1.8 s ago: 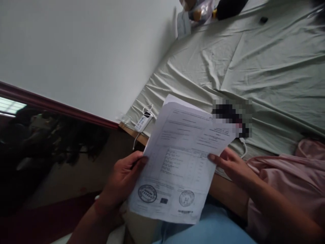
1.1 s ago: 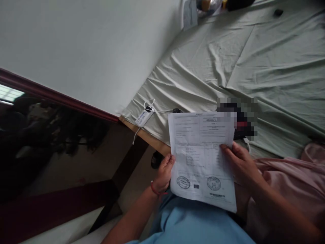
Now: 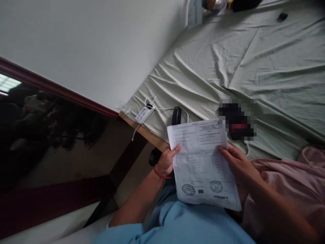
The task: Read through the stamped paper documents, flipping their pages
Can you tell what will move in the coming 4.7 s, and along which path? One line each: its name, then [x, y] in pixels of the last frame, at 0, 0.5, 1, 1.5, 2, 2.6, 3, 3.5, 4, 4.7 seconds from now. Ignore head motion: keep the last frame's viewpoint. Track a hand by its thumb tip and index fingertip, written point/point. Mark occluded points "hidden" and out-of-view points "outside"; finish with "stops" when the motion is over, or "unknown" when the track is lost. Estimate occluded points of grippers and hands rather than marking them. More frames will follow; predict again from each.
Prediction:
left hand: [181, 145]/[184, 143] [170, 140]/[173, 128] [172, 134]/[176, 130] [178, 143]/[183, 143] [179, 140]/[181, 143] [176, 136]/[175, 142] [171, 133]/[173, 132] [173, 123]/[174, 120] [175, 123]/[176, 122] [166, 126]/[167, 121]
right hand: [217, 147]/[210, 145] [215, 150]/[208, 150] [217, 147]/[210, 144] [219, 145]/[213, 143] [215, 150]/[215, 153] [215, 146]/[214, 151] [215, 146]/[212, 150] [214, 145]/[214, 152] [214, 146]/[213, 151] [213, 149]/[209, 151]

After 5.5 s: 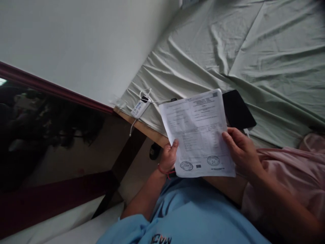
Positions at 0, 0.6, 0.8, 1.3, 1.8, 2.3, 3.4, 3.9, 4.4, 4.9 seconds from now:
left hand: [177, 140]/[183, 139] [176, 139]/[182, 138] [174, 141]/[180, 139] [174, 141]/[179, 142] [173, 140]/[178, 143] [172, 139]/[177, 139] [171, 135]/[171, 144] stops
right hand: [222, 133]/[218, 134] [219, 135]/[220, 139] [220, 135]/[220, 139] [221, 134]/[219, 136] [222, 135]/[221, 136] [224, 134]/[223, 136] [225, 116]/[245, 95] [223, 111]/[245, 95] [223, 112]/[247, 103] [230, 126]/[229, 117]

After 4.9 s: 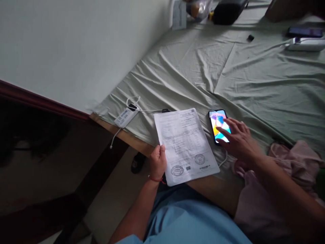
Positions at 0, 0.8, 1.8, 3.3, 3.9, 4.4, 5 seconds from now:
stamped white paper documents: [184, 146] [184, 146] [184, 146] [184, 148] [175, 143] [174, 143] [178, 148]
left hand: [163, 146]/[163, 155] [163, 146]/[163, 155] [164, 146]/[163, 155] [162, 145]/[162, 153] [156, 142]/[155, 150] [156, 142]/[155, 150] [152, 149]/[156, 153]
right hand: [218, 137]/[216, 129] [228, 130]/[225, 130] [222, 134]/[217, 132] [242, 124]/[236, 122] [243, 123]/[240, 122] [245, 123]/[241, 122] [252, 122]/[252, 121]

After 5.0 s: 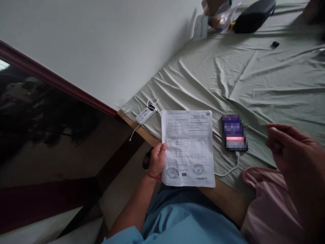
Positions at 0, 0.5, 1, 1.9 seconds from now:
stamped white paper documents: [188, 148] [188, 156] [190, 148] [193, 141]
left hand: [165, 145]/[168, 150] [158, 149]/[165, 151] unknown
right hand: [266, 129]/[267, 127] [214, 164]/[215, 151] [211, 152]/[210, 152] [218, 150]/[220, 145]

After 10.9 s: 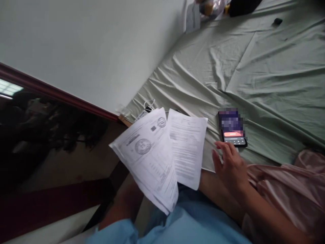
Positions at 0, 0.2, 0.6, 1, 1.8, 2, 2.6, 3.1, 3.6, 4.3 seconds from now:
stamped white paper documents: hidden hidden [163, 158] [184, 158] [192, 158] [192, 159] [195, 171] stops
right hand: [215, 152]/[214, 145] [216, 152]/[216, 146] [214, 153]/[213, 141] [209, 152]/[202, 147] [209, 151]/[205, 151] [208, 152]/[204, 152] [208, 154]/[213, 163] [208, 155]/[212, 163] [209, 154]/[212, 163] [211, 152]/[214, 159]

